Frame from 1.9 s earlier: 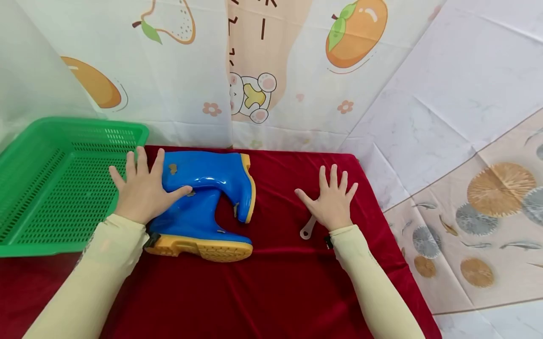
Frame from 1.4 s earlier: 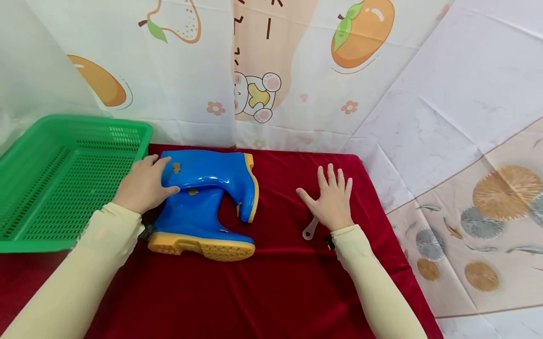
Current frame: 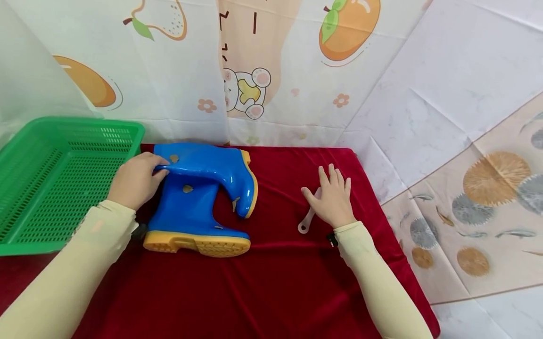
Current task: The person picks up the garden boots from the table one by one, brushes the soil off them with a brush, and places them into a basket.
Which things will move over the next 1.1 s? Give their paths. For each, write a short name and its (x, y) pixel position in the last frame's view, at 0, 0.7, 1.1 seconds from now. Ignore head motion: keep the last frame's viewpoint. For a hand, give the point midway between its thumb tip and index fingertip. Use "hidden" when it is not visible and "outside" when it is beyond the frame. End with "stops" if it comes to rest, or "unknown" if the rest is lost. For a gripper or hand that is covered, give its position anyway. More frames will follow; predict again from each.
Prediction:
blue rubber boot with yellow sole: (212, 168) (226, 157) (235, 156)
left hand: (163, 168) (200, 137) (231, 131)

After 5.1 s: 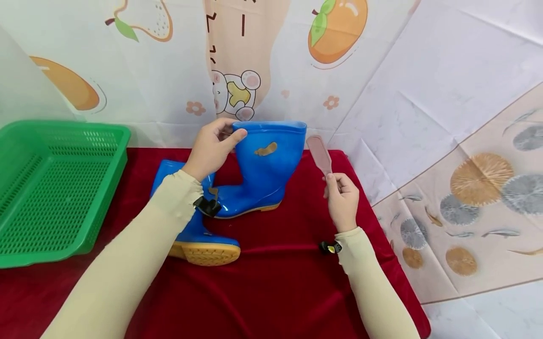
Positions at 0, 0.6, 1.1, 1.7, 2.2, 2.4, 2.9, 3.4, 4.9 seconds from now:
pink shoe brush: (324, 166) (292, 152) (288, 153) (287, 153) (264, 173) (269, 170) (276, 166) (274, 165) (281, 164)
left hand: (241, 127) (244, 133) (242, 156) (242, 156) (238, 153) (237, 152) (235, 152) (235, 152) (241, 160)
right hand: (326, 177) (298, 167) (291, 168) (292, 167) (275, 184) (278, 180) (284, 176) (281, 176) (289, 174)

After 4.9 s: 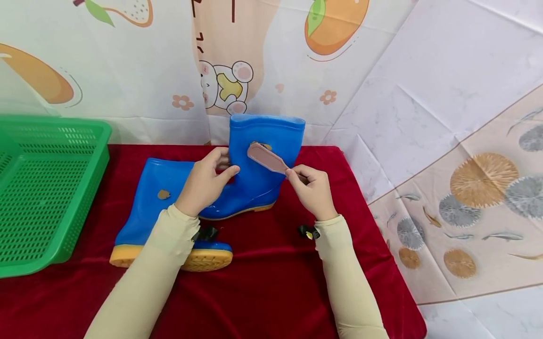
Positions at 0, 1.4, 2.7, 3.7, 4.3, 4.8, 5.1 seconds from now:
pink shoe brush: (276, 163) (270, 159) (269, 162) (302, 151) (327, 145) (330, 144) (332, 144)
left hand: (233, 159) (231, 158) (228, 157) (231, 158) (237, 162) (242, 139) (251, 137)
right hand: (284, 174) (279, 172) (277, 174) (308, 166) (325, 165) stops

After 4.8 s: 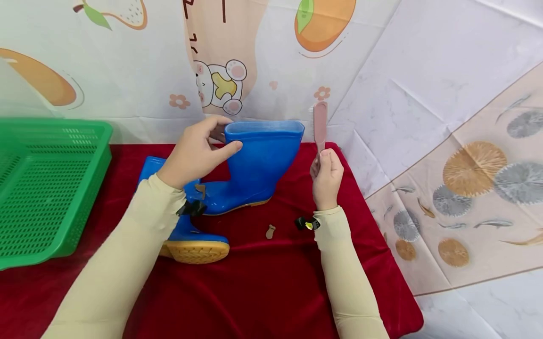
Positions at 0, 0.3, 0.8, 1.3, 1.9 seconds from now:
blue rubber boot with yellow sole: (252, 169) (252, 170) (251, 170) (255, 162) (240, 172)
left hand: (233, 134) (242, 132) (240, 133) (244, 118) (241, 104)

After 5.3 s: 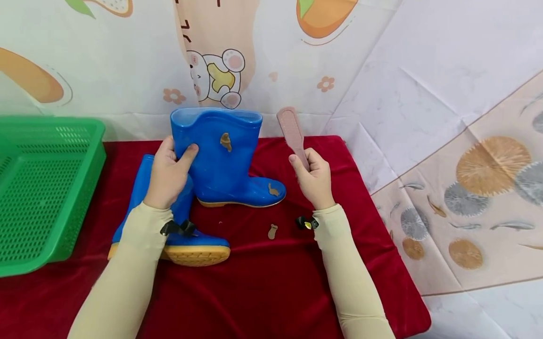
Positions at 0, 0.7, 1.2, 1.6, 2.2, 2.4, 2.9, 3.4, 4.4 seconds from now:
pink shoe brush: (295, 139) (272, 148) (258, 150) (250, 155) (241, 162) (244, 159) (238, 164) (242, 150) (240, 146)
right hand: (293, 162) (276, 167) (265, 164) (256, 172) (249, 174) (252, 170) (248, 176) (248, 162) (247, 157)

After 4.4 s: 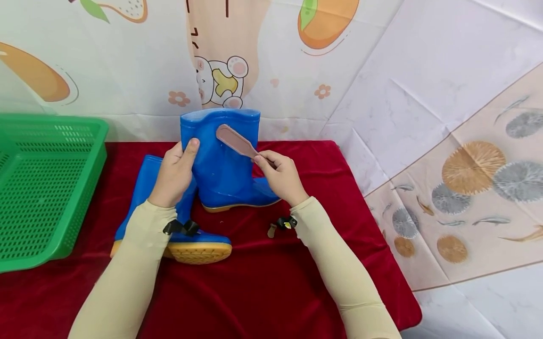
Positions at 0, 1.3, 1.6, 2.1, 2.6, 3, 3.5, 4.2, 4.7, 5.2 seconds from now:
pink shoe brush: (244, 147) (253, 155) (263, 163) (253, 157) (257, 160) (269, 180) (276, 196) (298, 169) (292, 155) (288, 163)
left hand: (195, 137) (196, 137) (197, 137) (196, 136) (196, 136) (197, 135) (197, 136) (200, 136) (204, 143) (202, 147)
right hand: (251, 157) (260, 166) (269, 174) (260, 170) (264, 173) (275, 192) (282, 207) (302, 182) (298, 167) (295, 173)

